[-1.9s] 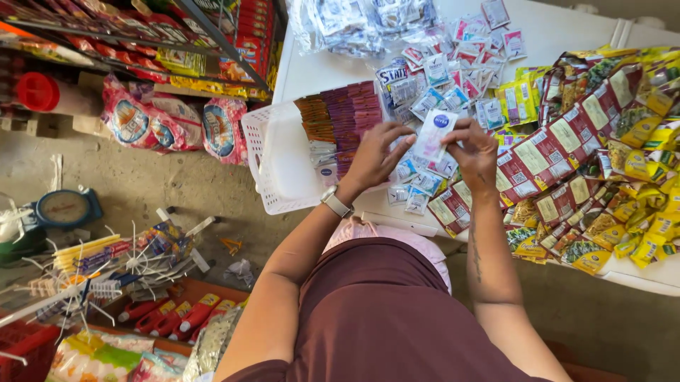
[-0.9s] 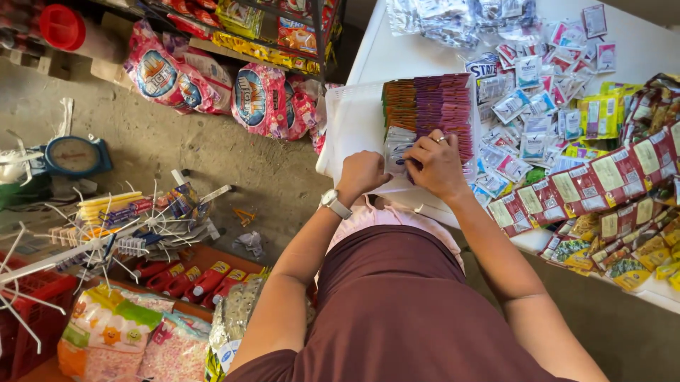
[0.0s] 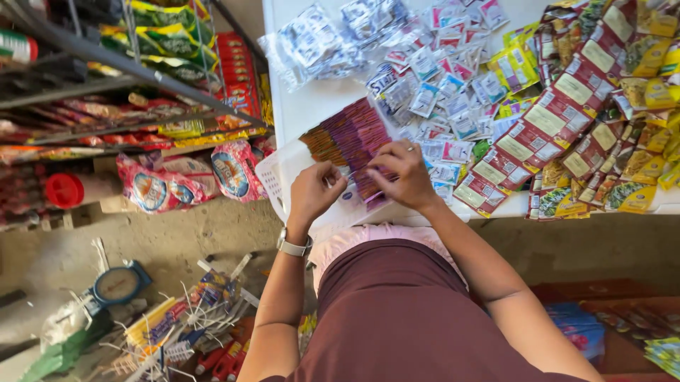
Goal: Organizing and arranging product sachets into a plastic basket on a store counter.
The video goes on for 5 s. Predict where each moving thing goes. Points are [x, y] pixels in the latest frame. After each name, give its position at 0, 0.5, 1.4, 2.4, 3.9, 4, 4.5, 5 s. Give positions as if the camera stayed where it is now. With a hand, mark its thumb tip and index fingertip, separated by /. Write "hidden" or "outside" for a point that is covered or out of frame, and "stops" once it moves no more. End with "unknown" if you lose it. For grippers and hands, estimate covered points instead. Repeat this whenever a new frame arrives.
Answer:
white Nivea sachet: hidden hidden [478, 124] [360, 162] [343, 195] [346, 188] [357, 196] [357, 196]
left hand: [345, 182]/[336, 183] [403, 148]/[395, 148] [403, 141]/[395, 140] [358, 176]/[359, 157] [353, 210]/[337, 207] [348, 211]/[335, 210] [358, 175]/[347, 184] [365, 153]/[353, 163]
right hand: [370, 173]/[373, 167] [442, 109]/[475, 70] [506, 121]/[498, 101] [371, 155]/[367, 148] [357, 193]/[351, 184] [357, 190]/[356, 176] [450, 70]/[482, 21] [455, 102]/[458, 73]

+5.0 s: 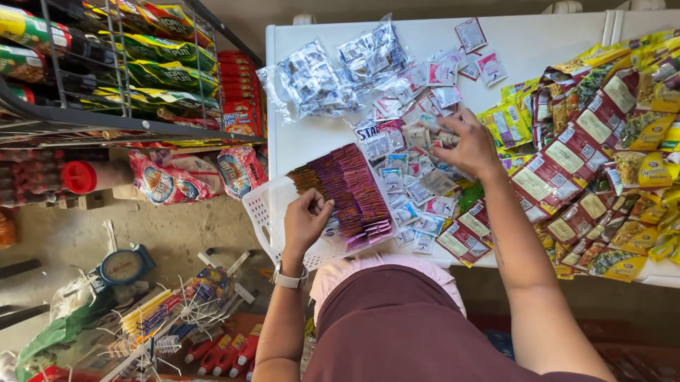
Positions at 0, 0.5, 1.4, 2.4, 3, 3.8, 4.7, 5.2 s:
small white and teal sachet: hidden hidden hidden [410, 139] [340, 192] [295, 187] [293, 173] [293, 173]
pile of small pink and white sachets: [430, 111] [431, 123] [442, 119] [446, 131] stops
left hand: [333, 202]/[320, 211] [330, 199]/[318, 210] [320, 207]/[309, 220] [316, 247]/[307, 256] [274, 236]/[269, 229] [296, 201]/[285, 193] [336, 202]/[335, 197] [367, 200]/[365, 197]
right hand: [433, 154]/[439, 124] [444, 198]/[439, 193] [432, 90]/[443, 58] [412, 147]/[411, 147] [331, 212]/[331, 207] [279, 201]/[281, 201] [385, 165]/[388, 161] [415, 175]/[420, 168]

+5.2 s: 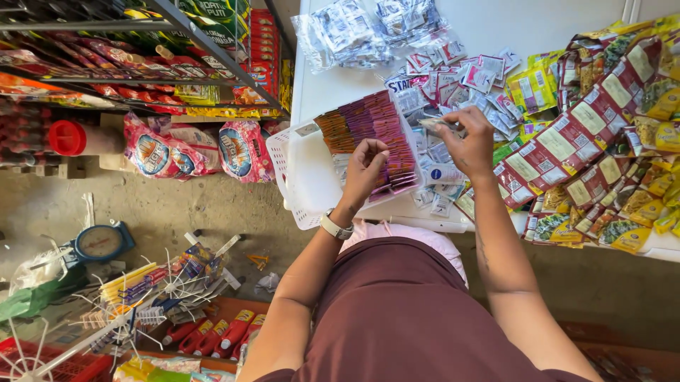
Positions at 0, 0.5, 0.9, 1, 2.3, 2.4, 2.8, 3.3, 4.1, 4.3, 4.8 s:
small white and teal sachet: [433, 125] [360, 141] [304, 157] [298, 154] [306, 139] [306, 139] [306, 139] [306, 139] [306, 139] [306, 139] hidden
small white and teal sachet: hidden hidden hidden hidden hidden hidden hidden [455, 161] [313, 168] [297, 159] [304, 149]
left hand: [386, 152]/[384, 149] [351, 149]/[352, 150] [287, 169]/[284, 163] [279, 169]/[269, 157] [342, 171]/[335, 152] [365, 173]/[362, 154] [425, 180]/[425, 169] [441, 177]/[433, 170] [304, 178]/[299, 171] [285, 169]/[281, 166] [293, 161]/[290, 159]
right hand: [436, 129]/[442, 122] [371, 154]/[372, 148] [303, 161]/[297, 155] [299, 156]/[294, 153] [348, 142]/[353, 134] [379, 141]/[384, 134] [438, 165]/[450, 145] [458, 173]/[458, 167] [314, 175]/[307, 161] [298, 165]/[296, 161] [306, 157]/[306, 155]

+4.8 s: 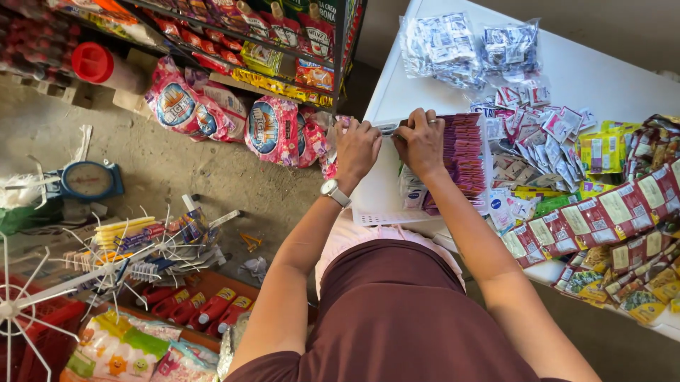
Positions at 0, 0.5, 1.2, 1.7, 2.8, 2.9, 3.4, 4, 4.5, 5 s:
white Nivea sachet: [500, 208] [500, 208] [500, 208] [506, 198] [409, 190] [403, 194] [408, 198] hidden hidden hidden
small white and teal sachet: hidden hidden hidden hidden hidden hidden hidden hidden [498, 198] [504, 177]
left hand: [382, 138]/[378, 135] [380, 136]/[376, 131] [442, 149]/[440, 143] [514, 207]/[522, 196] [405, 200]/[403, 194] [399, 204]/[397, 199] [405, 209]/[395, 207] [468, 204]/[455, 198] [516, 210]/[505, 203] [513, 199]/[503, 186]
right hand: [396, 138]/[398, 135] [400, 137]/[401, 134] [445, 146]/[452, 142] [524, 201]/[532, 191] [432, 188]/[436, 178] [421, 195]/[421, 186] [422, 202]/[421, 196] [518, 203]/[522, 199] [511, 204]/[530, 197] [542, 186]/[554, 182]

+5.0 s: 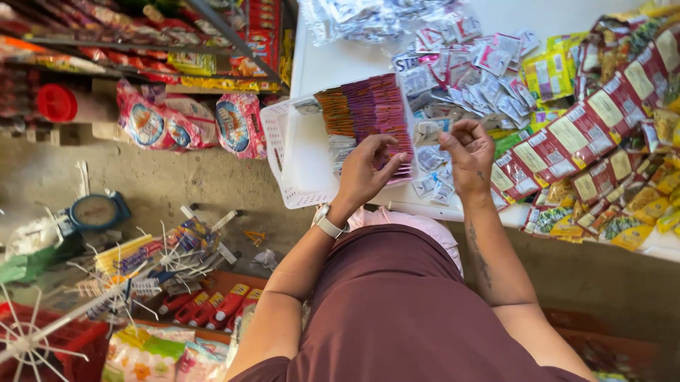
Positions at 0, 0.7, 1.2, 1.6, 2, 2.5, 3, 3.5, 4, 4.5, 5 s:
small white and teal sachet: [430, 132] [321, 138] [329, 134] [331, 133] [321, 123] [311, 111] stops
small white and teal sachet: hidden hidden hidden hidden hidden hidden [434, 130] [447, 124] [402, 159] [292, 161] [224, 177]
left hand: [403, 157]/[393, 144] [280, 154]/[278, 147] [316, 150]/[291, 125] [327, 149]/[301, 124] [321, 149]/[286, 124] [384, 151]/[383, 126] [435, 178]/[443, 164] [430, 171]/[440, 148] [396, 166]/[396, 151] [284, 170]/[279, 164] [228, 189]/[224, 183]
right hand: [443, 135]/[455, 128] [293, 149]/[285, 132] [306, 134]/[305, 130] [307, 129]/[305, 122] [309, 132]/[308, 124] [393, 132]/[398, 126] [427, 137]/[441, 121] [456, 130]/[458, 126] [406, 160]/[403, 156] [293, 159]/[292, 149] [222, 181]/[211, 169]

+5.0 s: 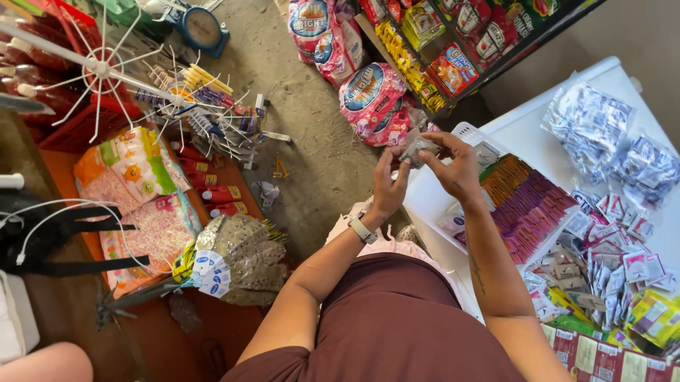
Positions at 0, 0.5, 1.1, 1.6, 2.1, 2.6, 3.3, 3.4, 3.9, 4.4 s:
small white and teal sachet: [419, 150] [433, 153] [488, 167] [480, 181] [486, 178] [500, 165] stops
small white and teal sachet: hidden hidden hidden hidden hidden hidden [553, 320] [553, 319] [553, 311] [566, 266]
left hand: [410, 160]/[410, 151] [423, 161]/[425, 152] [472, 183]/[471, 159] [472, 198]/[470, 167] [473, 202]/[470, 169] [548, 255]/[557, 254] [558, 329]/[570, 336] [557, 330]/[570, 336] [559, 318]/[571, 320] [554, 260]/[552, 254]
right hand: [421, 153]/[423, 137] [444, 152]/[448, 141] [490, 176]/[495, 172] [495, 179]/[503, 177] [498, 183]/[509, 181] [570, 261]/[581, 259] [540, 321]/[568, 319] [542, 322]/[567, 318] [548, 310]/[557, 311] [578, 273]/[583, 271]

